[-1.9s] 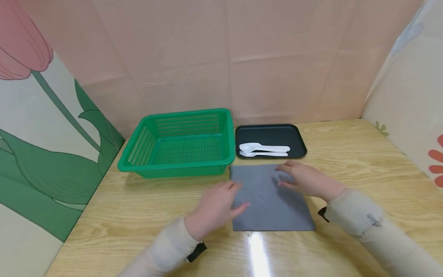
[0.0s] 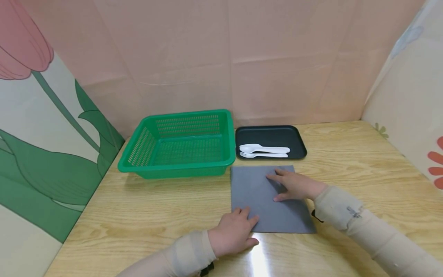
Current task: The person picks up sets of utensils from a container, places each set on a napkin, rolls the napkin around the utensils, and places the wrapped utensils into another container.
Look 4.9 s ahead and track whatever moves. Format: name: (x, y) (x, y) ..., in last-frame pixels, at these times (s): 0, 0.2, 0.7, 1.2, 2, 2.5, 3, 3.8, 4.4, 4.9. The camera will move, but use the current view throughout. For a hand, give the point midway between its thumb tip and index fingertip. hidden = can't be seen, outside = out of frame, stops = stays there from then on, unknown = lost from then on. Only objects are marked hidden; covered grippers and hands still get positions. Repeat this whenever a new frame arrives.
left hand: (267, 231) (266, 231) (266, 230) (265, 228) (265, 228) (263, 227) (261, 224) (258, 217) stops
right hand: (279, 188) (279, 188) (279, 189) (280, 190) (281, 190) (282, 191) (283, 192) (286, 194) (287, 196) (292, 197)

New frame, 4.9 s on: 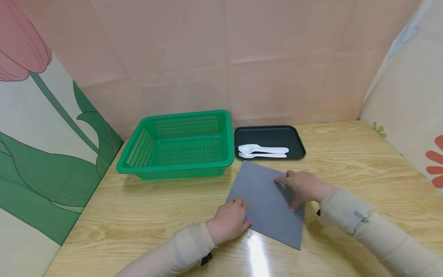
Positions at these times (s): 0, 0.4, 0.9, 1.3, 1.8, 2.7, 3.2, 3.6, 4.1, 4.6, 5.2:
left hand: (255, 216) (255, 216) (255, 215) (254, 214) (254, 212) (252, 208) (252, 209) (251, 208) (250, 209) stops
right hand: (291, 197) (292, 197) (293, 198) (294, 200) (293, 201) (293, 204) stops

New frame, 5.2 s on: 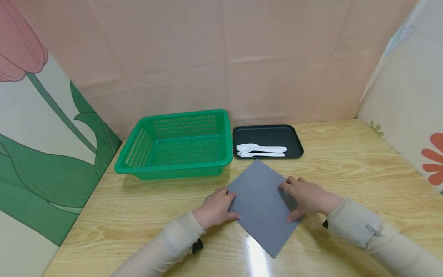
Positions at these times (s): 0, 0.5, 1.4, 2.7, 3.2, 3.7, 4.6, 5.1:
right hand: (291, 206) (292, 206) (291, 202) (290, 180) (289, 174) (288, 170) (290, 165) (291, 162)

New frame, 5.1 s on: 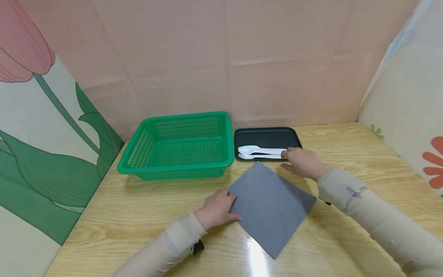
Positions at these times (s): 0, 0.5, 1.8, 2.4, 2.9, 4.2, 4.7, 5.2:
right hand: (291, 164) (291, 162) (289, 158) (287, 156) (284, 154) (280, 153) stops

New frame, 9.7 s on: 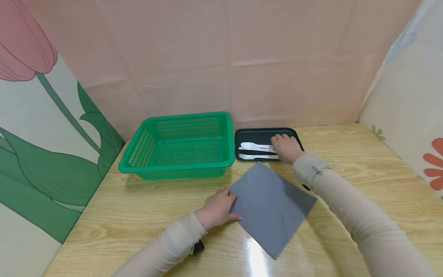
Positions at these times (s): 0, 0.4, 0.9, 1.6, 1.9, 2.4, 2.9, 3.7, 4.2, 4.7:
white plastic spoon: (264, 146) (263, 146) (263, 146) (264, 148) (265, 149) (265, 150) (265, 151) (265, 153) stops
right hand: (283, 148) (282, 148) (282, 148) (285, 150) (286, 152) (286, 153) (285, 155) (286, 156) stops

